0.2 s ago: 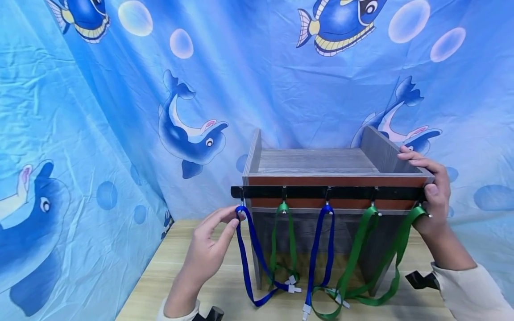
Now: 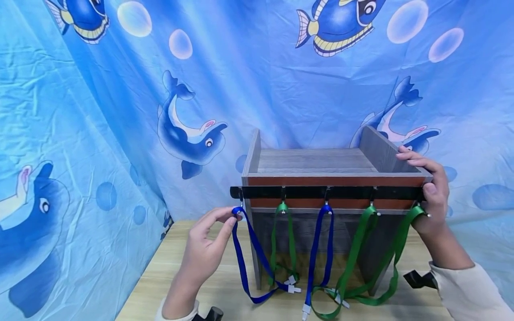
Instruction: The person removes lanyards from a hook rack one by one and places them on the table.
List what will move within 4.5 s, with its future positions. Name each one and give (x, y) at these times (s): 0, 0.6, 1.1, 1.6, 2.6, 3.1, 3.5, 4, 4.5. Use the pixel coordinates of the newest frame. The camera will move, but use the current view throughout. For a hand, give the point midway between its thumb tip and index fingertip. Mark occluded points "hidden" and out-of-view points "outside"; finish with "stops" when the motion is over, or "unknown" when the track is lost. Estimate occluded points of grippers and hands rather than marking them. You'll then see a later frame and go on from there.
blue lanyard: (255, 256) (246, 264) (222, 247) (201, 228) (179, 213) (178, 197) (179, 197) (185, 224) (192, 245)
left hand: (232, 217) (219, 213) (198, 189) (174, 170) (150, 156) (147, 143) (151, 147) (171, 184) (181, 221)

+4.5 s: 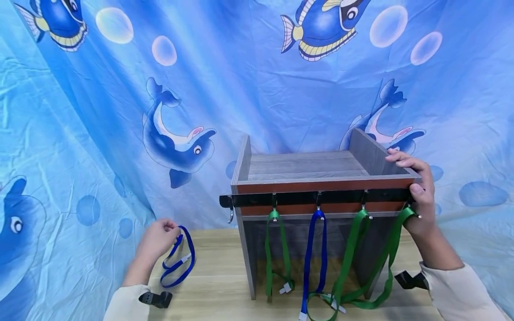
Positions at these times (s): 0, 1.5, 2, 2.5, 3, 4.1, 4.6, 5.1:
left hand: (170, 232) (182, 227) (200, 227) (208, 235) (245, 249) (291, 249) (284, 245) (279, 248)

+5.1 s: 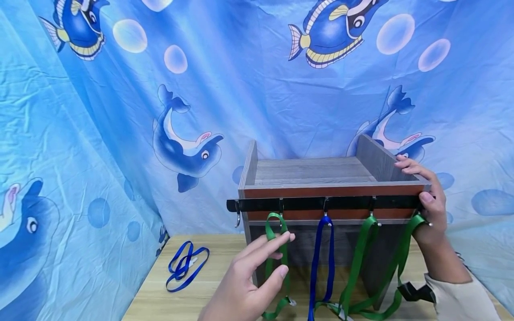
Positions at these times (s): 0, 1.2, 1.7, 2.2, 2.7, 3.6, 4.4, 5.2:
green lanyard: (277, 260) (242, 252) (233, 257) (228, 258) (214, 248) (188, 232) (178, 233) (190, 250)
left hand: (285, 252) (238, 237) (223, 237) (220, 241) (203, 226) (178, 203) (170, 198) (180, 217)

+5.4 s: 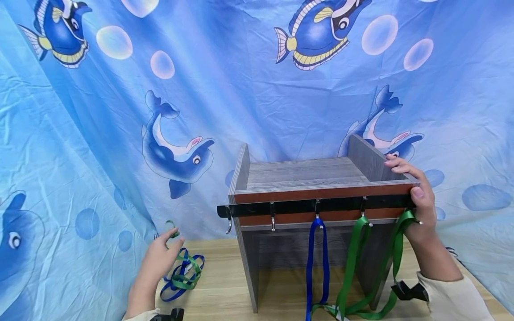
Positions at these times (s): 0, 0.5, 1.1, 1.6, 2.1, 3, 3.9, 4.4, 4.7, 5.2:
green lanyard: (183, 267) (188, 272) (190, 275) (182, 278) stops
left hand: (175, 233) (182, 252) (183, 261) (192, 253) (197, 245) (211, 247) (252, 268) (270, 274) (278, 274) (292, 270)

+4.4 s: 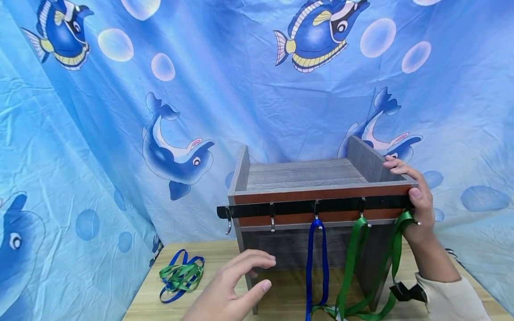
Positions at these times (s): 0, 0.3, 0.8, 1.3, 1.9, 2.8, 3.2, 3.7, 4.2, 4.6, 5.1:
blue lanyard: (317, 268) (317, 268) (317, 268) (317, 268) (319, 265) (319, 256) (311, 258) (302, 270) (292, 275) (277, 271) (255, 266)
left hand: (270, 274) (277, 274) (291, 271) (309, 270) (329, 275) (325, 273) (318, 275) (300, 279) (290, 279) (273, 272) (244, 255)

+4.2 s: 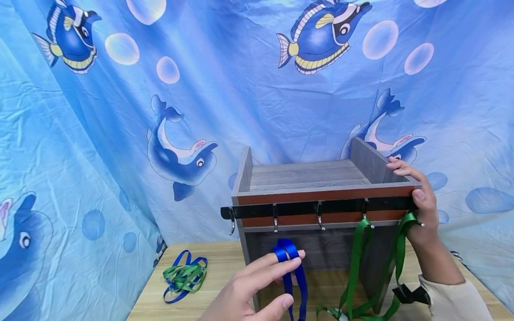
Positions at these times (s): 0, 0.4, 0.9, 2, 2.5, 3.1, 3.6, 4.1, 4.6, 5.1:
blue lanyard: (295, 275) (280, 271) (258, 266) (212, 256) (210, 244) (206, 234) (207, 253) (205, 279) (210, 299) (216, 303)
left hand: (292, 279) (276, 272) (247, 255) (198, 234) (193, 217) (192, 209) (199, 220) (213, 243) (210, 293) (203, 310)

